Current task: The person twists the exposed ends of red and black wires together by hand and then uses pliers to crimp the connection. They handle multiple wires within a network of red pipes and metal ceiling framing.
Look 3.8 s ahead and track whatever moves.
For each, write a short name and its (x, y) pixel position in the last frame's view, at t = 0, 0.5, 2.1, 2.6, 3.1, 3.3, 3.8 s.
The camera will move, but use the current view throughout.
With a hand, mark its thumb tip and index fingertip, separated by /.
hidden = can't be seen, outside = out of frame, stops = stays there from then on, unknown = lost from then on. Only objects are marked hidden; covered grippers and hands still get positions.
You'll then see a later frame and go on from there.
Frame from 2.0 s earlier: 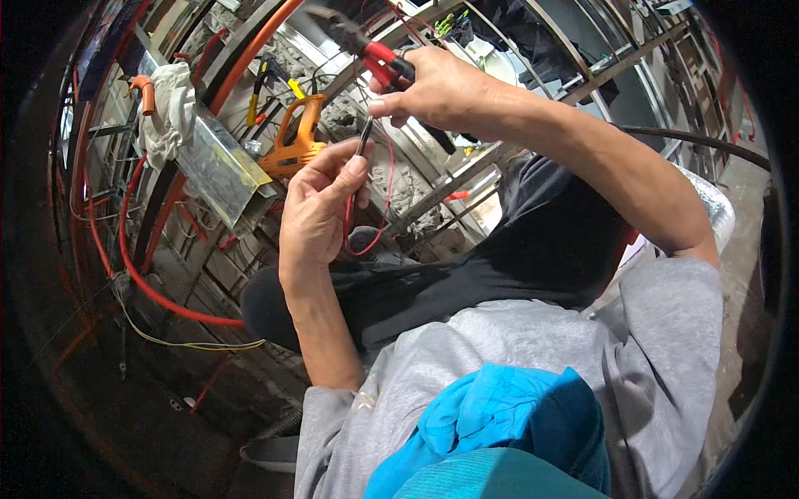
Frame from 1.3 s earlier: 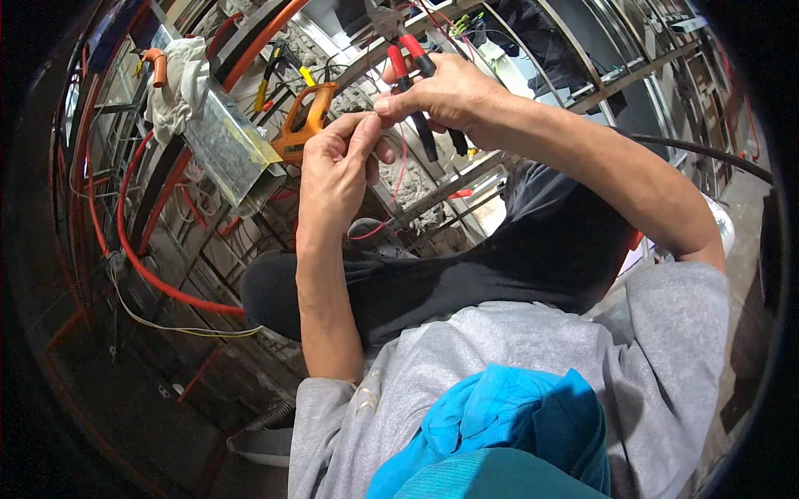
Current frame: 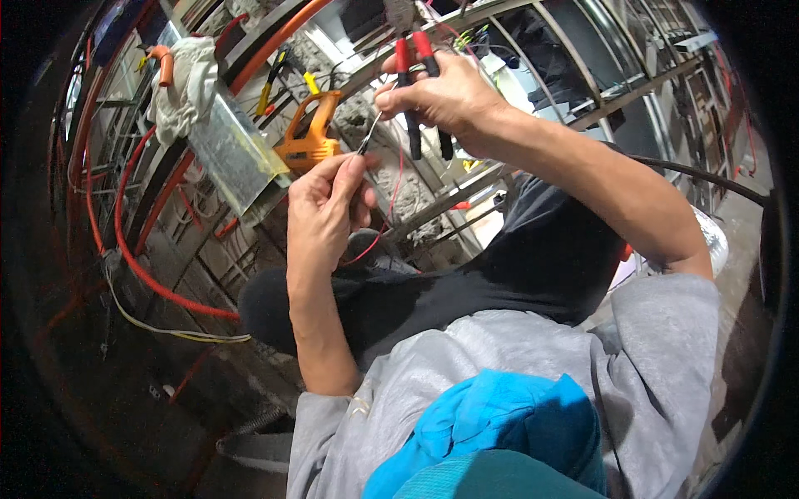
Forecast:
red and black handled pliers: (412, 50) hidden hidden hidden hidden hidden outside
bunch of red and black wires: (366, 143) (323, 166) (287, 105) (297, 69) (353, 76) (356, 76) (364, 75)
long thin red wire: (399, 175) (396, 175) hidden hidden hidden (649, 223) (604, 122)
left hand: (359, 156)/(378, 162) (319, 178)/(336, 175) (271, 117)/(276, 110) (301, 67)/(306, 80) (353, 81)/(344, 83) (361, 85)/(356, 82) (365, 85)/(362, 81)
right hand: (376, 100)/(384, 73) (485, 21)/(478, 18) unknown

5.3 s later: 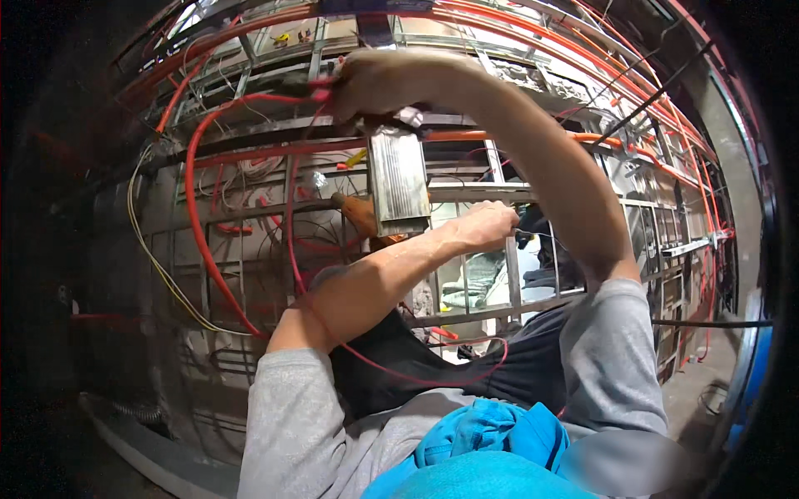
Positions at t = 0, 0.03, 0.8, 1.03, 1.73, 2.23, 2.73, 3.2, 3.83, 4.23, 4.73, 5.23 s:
red and black handled pliers: (322, 90) (341, 72) (386, 11) (364, 21) hidden hidden (628, 347) (573, 391) (554, 392) (562, 374) (569, 355) (574, 360)
bunch of red and black wires: (518, 222) (520, 223) (515, 227) hidden hidden hidden (486, 224) (466, 216) (461, 209) (464, 210) (466, 212) (470, 206)
long thin red wire: (306, 297) (313, 295) (321, 280) (316, 279) (313, 279) (382, 388) stops
left hand: (508, 230)/(507, 228) (509, 231)/(509, 232) (503, 234)/(502, 234) (495, 239)/(494, 239) (509, 253)/(511, 253) (489, 227)/(492, 227) (481, 222)/(475, 221) (461, 215)/(460, 213) (453, 212)/(457, 207) (457, 212)/(460, 208) (460, 215)/(461, 209) (465, 213)/(463, 206)
right hand: (331, 124)/(341, 127) (355, 106)/(364, 110) (374, 27)/(382, 31) (366, 35)/(372, 35) (382, 38)/(391, 31) (509, 130)/(513, 115) (618, 385)/(628, 353) (563, 424)/(573, 395) (538, 421)/(551, 394) (545, 400)/(558, 376) (557, 371)/(564, 360) (610, 336)/(611, 322)

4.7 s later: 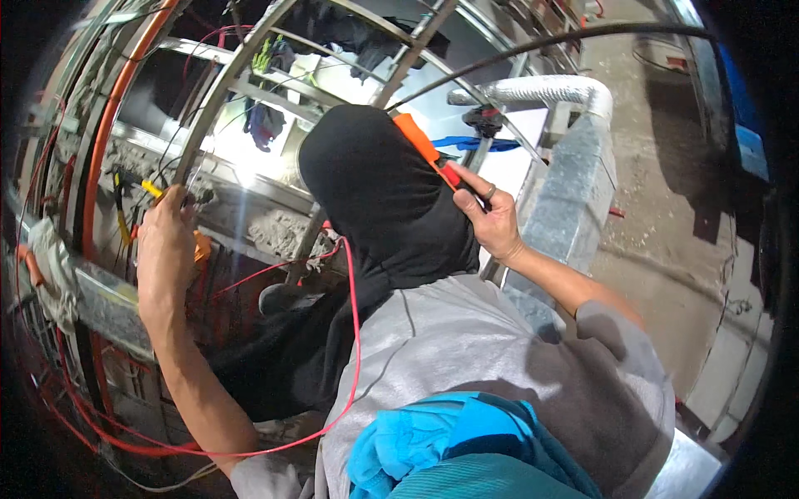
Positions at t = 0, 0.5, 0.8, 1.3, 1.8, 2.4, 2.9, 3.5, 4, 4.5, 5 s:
bunch of red and black wires: (182, 193) (173, 194) (188, 178) (172, 158) (180, 150) (185, 131) hidden hidden (184, 144) (175, 142) (163, 156)
left hand: (180, 209)/(178, 197) (176, 209)/(172, 201) (196, 184)/(189, 189) (169, 165)/(175, 165) (180, 170)/(186, 168) (185, 146)/(184, 137) (147, 161)/(134, 147) (147, 144)/(137, 135) (189, 159)/(180, 158) (179, 156)/(174, 156) (166, 173)/(158, 169)
right hand: (454, 197)/(452, 168) (482, 111)/(467, 85) (199, 129)/(180, 85) (185, 128)/(198, 123) (221, 91)/(203, 101) (235, 66)/(217, 74) (233, 25)/(223, 44) (153, 136)/(162, 129) (191, 143)/(183, 124) (186, 139)/(180, 126) (180, 137)/(169, 134)

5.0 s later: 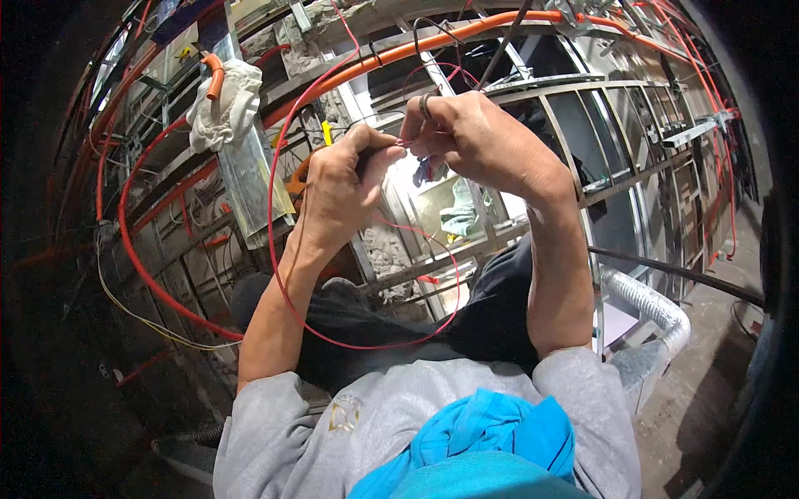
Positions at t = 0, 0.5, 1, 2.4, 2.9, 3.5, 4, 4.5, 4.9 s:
bunch of red and black wires: (404, 143) (399, 149) hidden (389, 133) (408, 146) (383, 154) (364, 184) stops
left hand: (397, 154)/(393, 146) (398, 157)/(386, 157) (404, 149)/(397, 144) (270, 234)/(263, 228) (320, 177)/(331, 183) (291, 186)/(297, 188) (279, 188)/(285, 193) (281, 189)/(288, 195) (288, 187)/(294, 195)
right hand: (424, 145)/(419, 135) (418, 138)/(417, 139) (437, 150)/(434, 154) (453, 111)/(437, 112) (451, 141)/(435, 135) (419, 136)/(415, 132) (400, 163)/(399, 167) stops

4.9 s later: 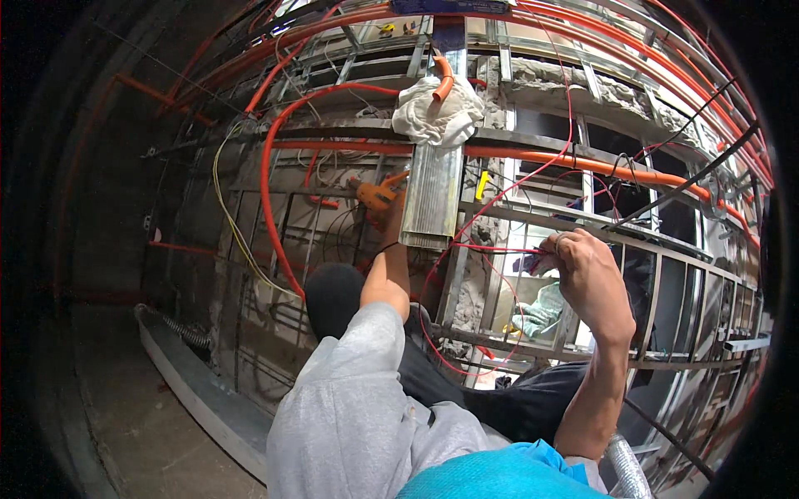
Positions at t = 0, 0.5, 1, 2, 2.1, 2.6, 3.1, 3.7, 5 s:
bunch of red and black wires: (522, 251) (526, 243) (528, 256) (555, 258) (547, 257) (563, 262) (580, 266) (566, 273) (562, 274)
left hand: (426, 204)/(426, 214) (459, 272)/(447, 277) (412, 289)/(408, 289) (536, 254)/(538, 253) (534, 255)/(538, 252) (534, 254)/(545, 252) (540, 264)/(549, 255) (548, 279)/(559, 273) (550, 275)/(542, 282)
right hand: (556, 258)/(553, 259) (558, 245)/(562, 250) (557, 272)/(559, 276) (588, 260)/(588, 258) (578, 261)/(579, 258) (587, 258)/(591, 249) (606, 284)/(606, 282) (583, 273)/(584, 262) (588, 264)/(590, 286)

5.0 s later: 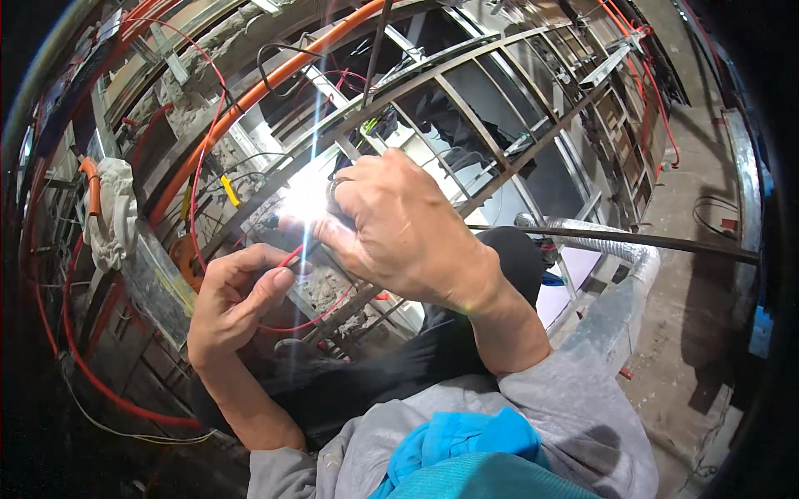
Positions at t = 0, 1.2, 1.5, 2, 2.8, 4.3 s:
bunch of red and black wires: (297, 253) (309, 266) (300, 270) (297, 277) (291, 280) (282, 284)
left hand: (289, 267)/(299, 269) (311, 270)/(312, 267) (316, 279)/(316, 274) (315, 280)/(314, 266) (295, 291)/(292, 261) (296, 281)/(282, 251)
right hand: (298, 227)/(341, 225) (312, 277)/(330, 259) (313, 279)/(323, 257) (321, 276)/(328, 263) (315, 275)/(322, 264) (321, 275)/(328, 271)

